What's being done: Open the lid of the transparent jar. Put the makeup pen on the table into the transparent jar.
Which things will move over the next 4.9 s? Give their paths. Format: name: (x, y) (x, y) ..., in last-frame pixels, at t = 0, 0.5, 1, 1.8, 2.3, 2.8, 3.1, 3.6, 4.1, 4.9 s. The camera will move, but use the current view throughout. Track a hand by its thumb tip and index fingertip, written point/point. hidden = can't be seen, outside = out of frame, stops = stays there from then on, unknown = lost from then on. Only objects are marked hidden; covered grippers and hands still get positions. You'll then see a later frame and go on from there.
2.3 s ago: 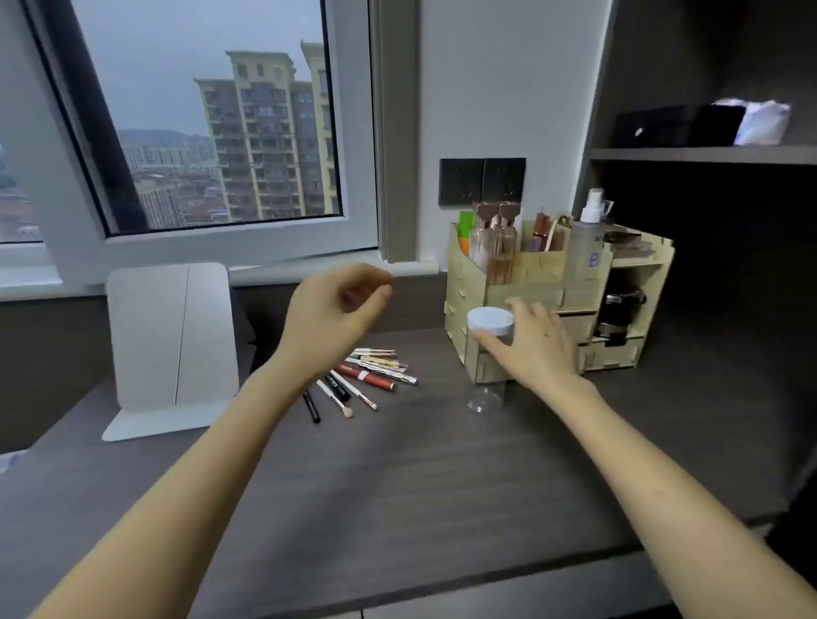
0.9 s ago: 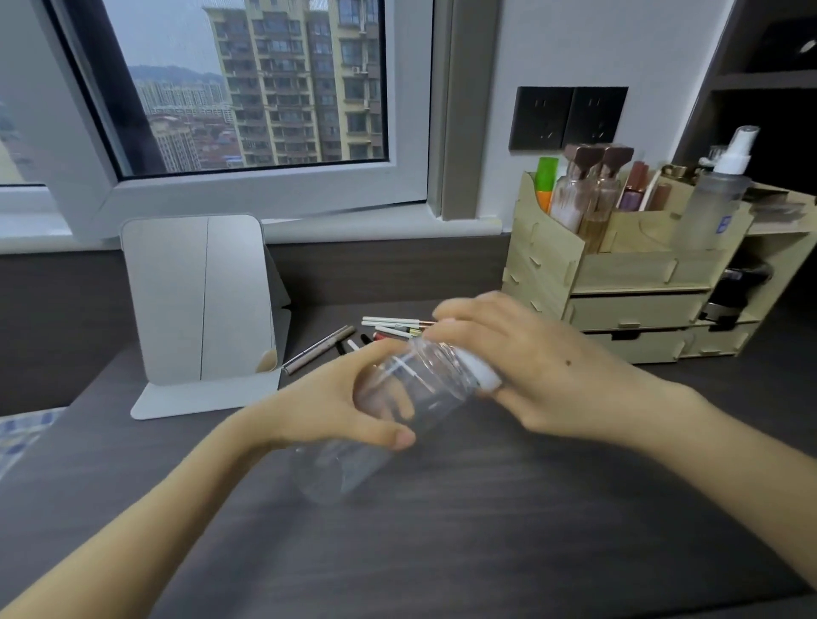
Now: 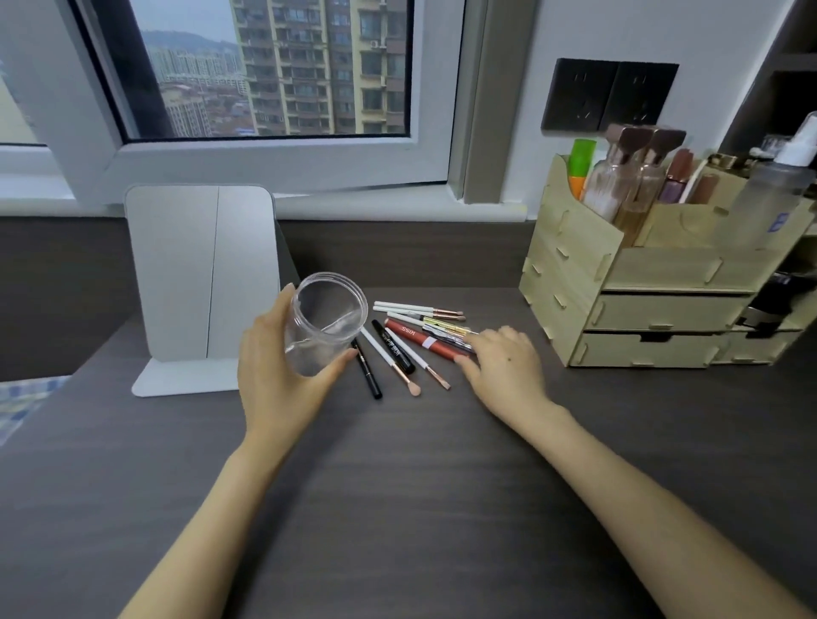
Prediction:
transparent jar: (322, 324) (334, 334) (344, 347) (332, 340) (337, 341) (340, 344) (320, 330) stops
red makeup pen: (424, 340) (435, 327) (360, 362) (328, 360) (332, 361) (339, 359) (332, 338) (323, 335) (331, 323) (324, 321)
shiny silver makeup pen: (447, 337) hidden hidden (459, 341) (412, 333) (336, 368) (311, 356) (308, 352) (312, 355) (313, 359)
thick black makeup pen: (393, 347) (393, 347) (393, 347) (393, 347) (393, 347) (393, 347) (393, 347) (383, 341) (423, 255) (309, 334)
left hand: (351, 353)/(295, 289) (350, 361)/(306, 301) (356, 365)/(327, 310) (337, 359)/(313, 308) (341, 357)/(321, 306) (349, 363)/(326, 310) (328, 357)/(294, 300) (324, 354)/(284, 297) (334, 354)/(286, 296) (336, 354)/(288, 294)
right hand: (458, 348)/(467, 338) (466, 324)/(467, 319) (409, 353)/(388, 347) (479, 352)/(493, 352) (446, 332)/(444, 319) (366, 364)/(360, 365) (431, 347)/(423, 358) (399, 349)/(414, 362) (381, 270)/(376, 275) (376, 293)/(370, 278)

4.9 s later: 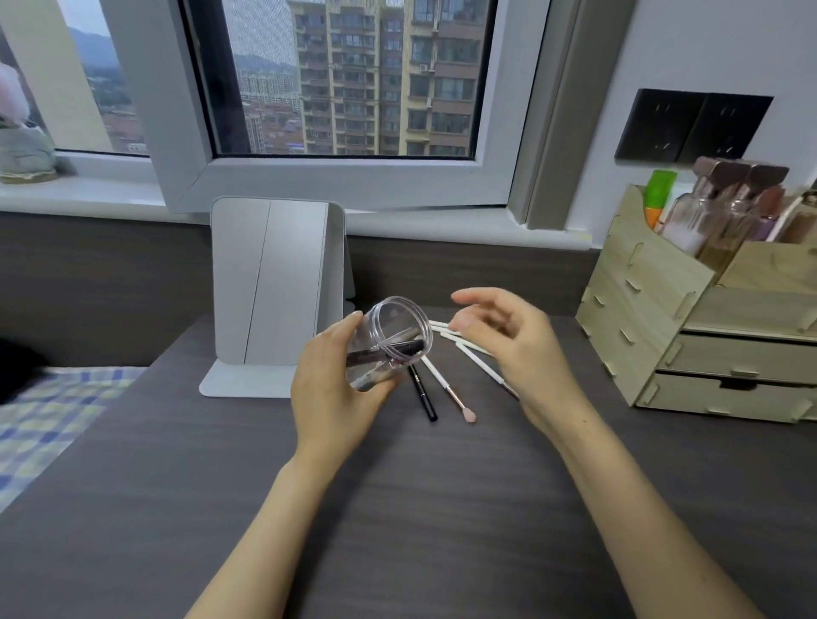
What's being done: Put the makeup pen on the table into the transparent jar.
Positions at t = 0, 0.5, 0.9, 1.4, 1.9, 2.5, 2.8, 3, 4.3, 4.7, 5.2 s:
transparent jar: (384, 342) (372, 334) (368, 334) (393, 352) (362, 329) (371, 335) (402, 363) (401, 360) (403, 361) (395, 352) (396, 351)
red makeup pen: (397, 341) (393, 339) (390, 338) (411, 368) (382, 332) (391, 342) (423, 380) (423, 379) (424, 374) (415, 362) (415, 361)
thick black makeup pen: (383, 352) (360, 368) (354, 365) (379, 381) (346, 361) (355, 361) (391, 392) (391, 391) (390, 387) (380, 377) (379, 375)
thin black makeup pen: (423, 393) (423, 393) (433, 363) (408, 362) hidden hidden hidden hidden hidden hidden hidden
white brush with fluffy pink tip: (447, 388) (447, 388) (447, 388) (447, 388) (440, 378) (476, 307) (399, 375) (396, 378) hidden (416, 352) (411, 353)
white brush with rose-gold ferrule: (485, 368) (485, 368) (485, 368) (485, 368) (485, 368) (485, 368) hidden hidden (414, 362) hidden hidden
pale pink makeup pen: hidden hidden hidden hidden (400, 346) (400, 346) (400, 346) (400, 346) (400, 346) (400, 346) (469, 420)
left hand: (399, 373)/(361, 311) (393, 367)/(345, 307) (387, 365)/(339, 307) (403, 374)/(375, 318) (385, 359)/(332, 304) (388, 366)/(346, 307) (413, 378)/(389, 326) (411, 381)/(390, 324) (410, 391)/(389, 326) (403, 387)/(377, 320) (405, 384)/(375, 323)
right hand: (452, 317)/(447, 301) (423, 412)/(448, 399) (469, 367)/(469, 375) (439, 348)/(439, 360) (454, 373)/(466, 389) (539, 331)/(525, 337) (427, 361)/(426, 369) (431, 370)/(417, 361) (429, 351)/(439, 357) (525, 347)/(521, 347) (500, 385)/(475, 368)

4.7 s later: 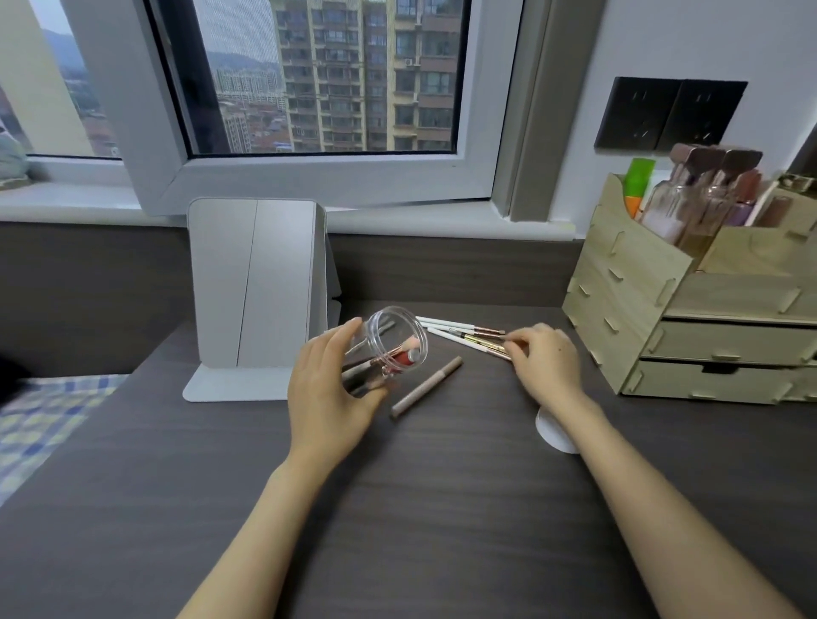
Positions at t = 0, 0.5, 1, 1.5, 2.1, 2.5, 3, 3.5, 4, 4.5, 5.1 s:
transparent jar: (379, 350) (380, 348) (376, 348) (386, 361) (353, 336) (357, 340) (384, 356) (376, 347) (374, 348) (390, 363) (373, 347)
red makeup pen: (400, 359) (399, 358) (396, 357) (386, 347) (374, 336) (381, 341) (409, 366) (399, 352) (396, 353) (416, 376) (395, 354)
pale pink makeup pen: (426, 387) (454, 414) (460, 348) (397, 366) (343, 349) (346, 352) hidden hidden hidden hidden hidden
slim white makeup brush: (465, 342) (465, 342) hidden hidden (464, 343) (490, 303) (398, 349) hidden hidden hidden hidden
gold makeup pen with clear cap: (485, 343) (485, 343) (485, 343) (485, 343) (485, 343) (485, 343) (487, 340) (488, 338) (472, 318) (389, 359) hidden
left hand: (388, 384)/(359, 318) (390, 381)/(357, 321) (390, 379)/(354, 319) (392, 391)/(373, 326) (377, 367)/(324, 313) (378, 370)/(331, 314) (397, 388)/(366, 324) (391, 381)/(353, 319) (385, 381)/(352, 320) (392, 390)/(376, 328) (379, 381)/(350, 321)
right hand: (511, 339)/(507, 340) (487, 379)/(462, 362) (489, 362)/(483, 363) (400, 359)/(418, 345) (509, 351)/(515, 346) (558, 291)/(548, 300) (421, 326)/(425, 333) (516, 345)/(525, 341) (517, 333)/(514, 332) (408, 352)/(422, 351) (491, 334)/(498, 326)

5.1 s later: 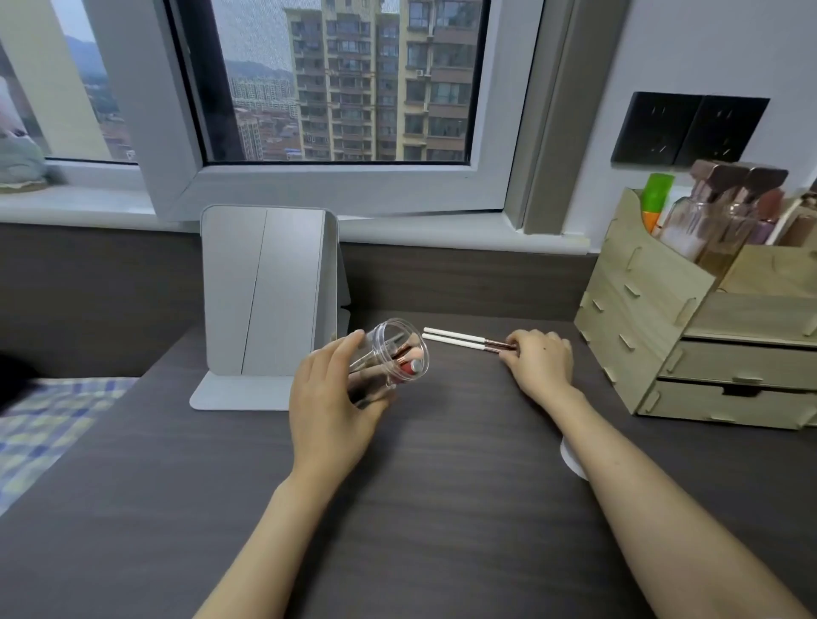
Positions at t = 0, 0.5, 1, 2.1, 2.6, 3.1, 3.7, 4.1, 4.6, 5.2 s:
transparent jar: (383, 360) (384, 361) (393, 369) (385, 361) (386, 361) (367, 350) (273, 334) (311, 340) (410, 383) (411, 378)
red makeup pen: (406, 368) (407, 369) (418, 378) (408, 367) (408, 369) (388, 355) (298, 317) (337, 329) (436, 396) (435, 388)
thick black makeup pen: hidden hidden hidden (365, 388) (366, 392) hidden hidden hidden (390, 405) (389, 407)
small white makeup brush: (468, 338) (482, 332) (427, 362) hidden hidden hidden hidden hidden hidden hidden
thin white makeup brush: (463, 343) (463, 343) (463, 343) (476, 333) (496, 321) (377, 342) hidden hidden hidden hidden
slim metallic eyebrow pencil: hidden hidden hidden hidden hidden hidden (371, 366) (426, 318) (442, 352) hidden
left hand: (388, 395)/(361, 333) (390, 395)/(363, 334) (396, 400)/(377, 337) (396, 394)/(361, 331) (399, 395)/(361, 333) (388, 384)/(342, 324) (318, 350)/(241, 314) (347, 361)/(281, 321) (411, 415)/(393, 346) (424, 415)/(391, 344)
right hand: (502, 348)/(510, 340) (540, 334)/(530, 339) (494, 335)/(488, 345) (525, 340)/(524, 341) (566, 273)/(549, 285) (405, 303)/(398, 307) (406, 342)/(397, 338) (470, 332)/(466, 337) (458, 350)/(470, 344) (537, 436)/(550, 388)

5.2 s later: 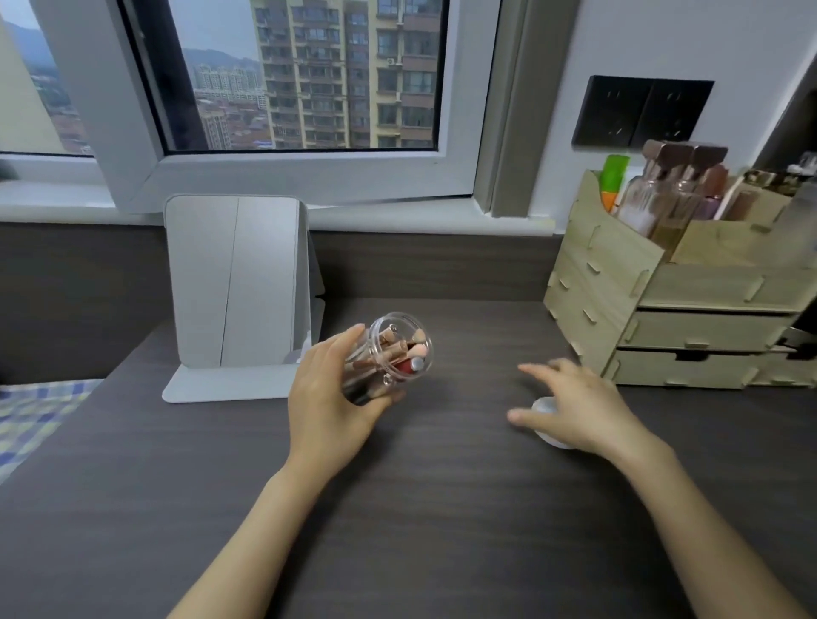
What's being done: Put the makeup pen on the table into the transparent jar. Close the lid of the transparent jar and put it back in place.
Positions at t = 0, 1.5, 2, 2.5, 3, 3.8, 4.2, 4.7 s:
transparent jar: (384, 357) (393, 379) (422, 387) (436, 343) (432, 347) outside (781, 194) (726, 225)
white jar lid: (551, 424) (438, 364) (480, 330) (499, 317) (493, 321) outside outside (767, 160)
red makeup pen: (407, 366) (420, 392) (419, 433) hidden hidden hidden hidden hidden
thick black makeup pen: (364, 387) hidden (419, 374) (440, 360) (433, 364) (790, 214) (767, 216) (726, 237)
left hand: (398, 393)/(362, 325) (418, 418)/(399, 330) (469, 408)/(447, 311) (471, 385)/(446, 296) (473, 391)/(450, 297) (537, 278)/(538, 265) (671, 254)/(629, 235) (671, 249)/(622, 239)
right hand: (507, 407)/(519, 363) (439, 399)/(398, 332) (446, 355)/(427, 273) (467, 328)/(459, 258) (457, 326)/(460, 288) outside outside (728, 167)/(746, 151)

